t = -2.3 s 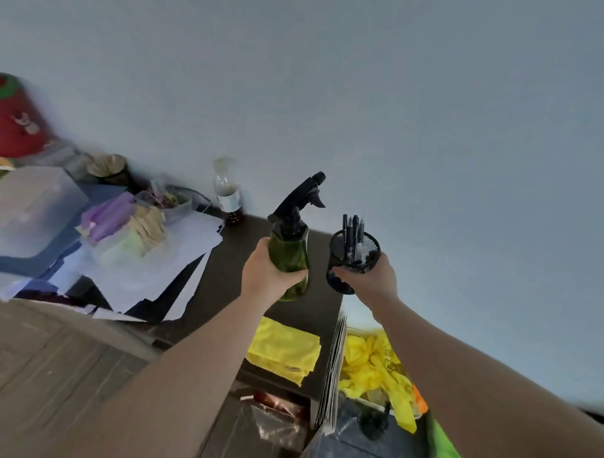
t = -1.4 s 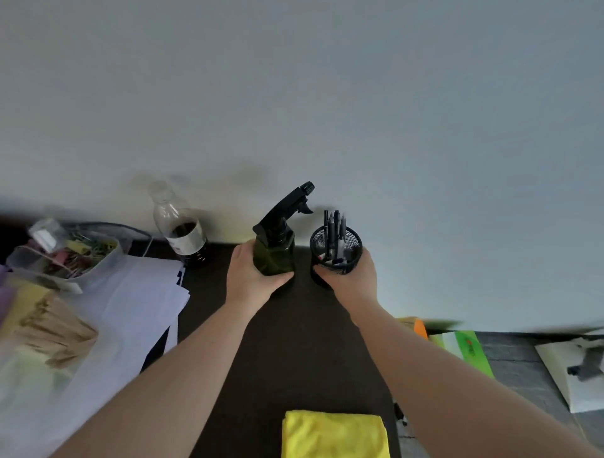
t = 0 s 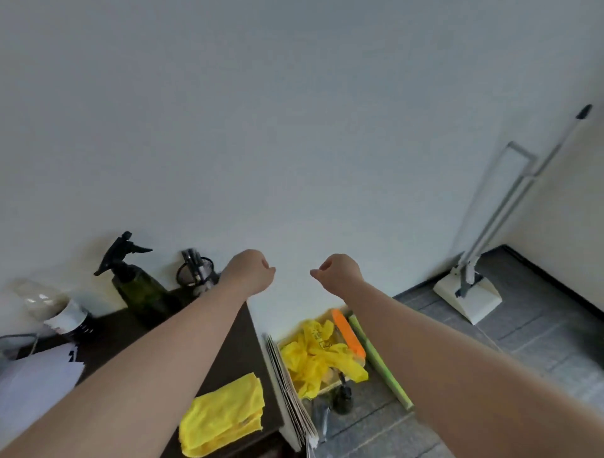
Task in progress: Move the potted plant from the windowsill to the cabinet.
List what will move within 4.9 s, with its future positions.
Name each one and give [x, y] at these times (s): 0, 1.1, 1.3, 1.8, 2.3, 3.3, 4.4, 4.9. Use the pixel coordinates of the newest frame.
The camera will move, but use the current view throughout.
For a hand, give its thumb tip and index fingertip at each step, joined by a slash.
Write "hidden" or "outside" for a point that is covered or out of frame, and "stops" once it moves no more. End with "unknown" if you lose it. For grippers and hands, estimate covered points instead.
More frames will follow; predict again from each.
left hand: [274, 266]/[267, 279] outside outside outside unknown
right hand: [315, 270]/[324, 276] outside outside unknown

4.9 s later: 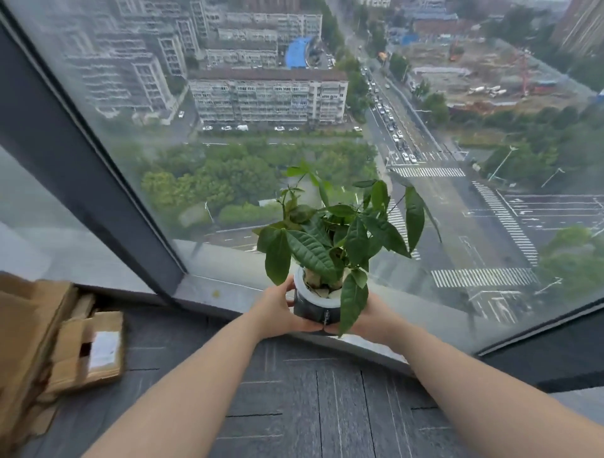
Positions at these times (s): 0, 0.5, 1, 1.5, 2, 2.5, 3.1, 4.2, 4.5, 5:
leafy potted plant: [326, 263] outside hidden hidden hidden hidden hidden hidden hidden hidden
left hand: [324, 330]/[311, 278] outside unknown
right hand: [329, 330]/[333, 303] outside unknown

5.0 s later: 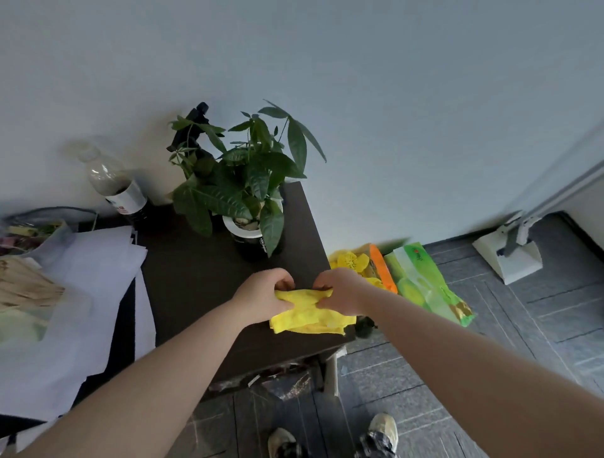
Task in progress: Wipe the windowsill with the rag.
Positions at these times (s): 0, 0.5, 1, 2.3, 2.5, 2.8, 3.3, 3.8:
yellow rag: [310, 314] [528, 320] outside outside outside outside outside outside
left hand: [292, 304]/[293, 288] [509, 300]/[504, 289] outside outside outside outside outside outside
right hand: [319, 302]/[312, 284] [546, 310]/[531, 299] outside outside outside outside outside outside

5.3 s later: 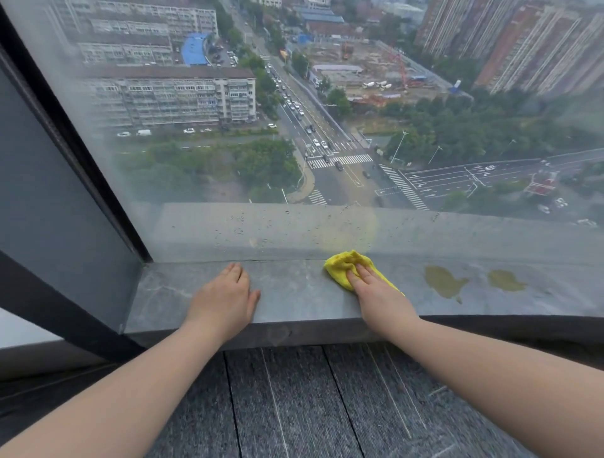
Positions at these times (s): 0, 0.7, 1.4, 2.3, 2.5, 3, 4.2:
yellow rag: [353, 271] [404, 269] [432, 268] [507, 268] [480, 270] [470, 275] [525, 263]
left hand: [260, 285]/[246, 262] [354, 281]/[346, 255] [347, 295]/[331, 281] [362, 284]/[336, 284] [362, 285]/[337, 286] [364, 282]/[347, 281] [525, 268]/[504, 275]
right hand: [365, 288]/[348, 259] [398, 285]/[389, 263] [431, 282]/[425, 279] [513, 276]/[510, 274] [475, 277]/[473, 274] [470, 285]/[460, 280] [530, 296]/[518, 280]

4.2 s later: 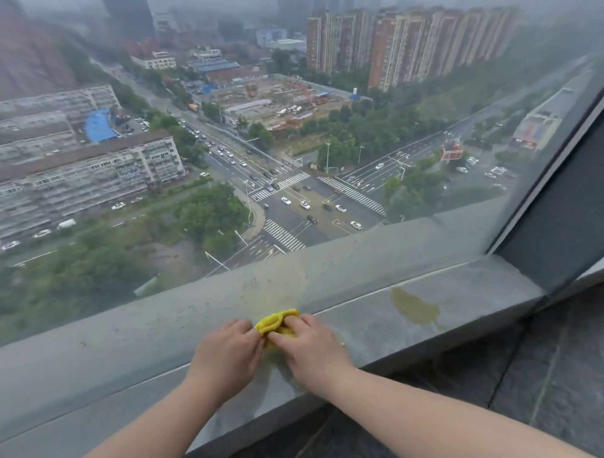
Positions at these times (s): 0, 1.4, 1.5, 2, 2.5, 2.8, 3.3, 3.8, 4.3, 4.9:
yellow rag: [277, 325] [422, 285] [436, 280] [367, 307] [446, 278] [431, 281] [249, 364] [204, 389] hidden hidden
left hand: [263, 341]/[249, 355] [277, 361]/[262, 358] [276, 361]/[262, 359] [283, 358]/[260, 356] [282, 359]/[260, 357] [281, 358]/[258, 360] [214, 380]/[212, 382] [175, 383]/[187, 356] unknown
right hand: [286, 369]/[272, 352] [426, 300]/[419, 281] [437, 293]/[432, 276] [375, 324]/[362, 310] [452, 291]/[442, 280] [433, 293]/[426, 285] [256, 381]/[249, 381] [187, 380]/[186, 365] unknown

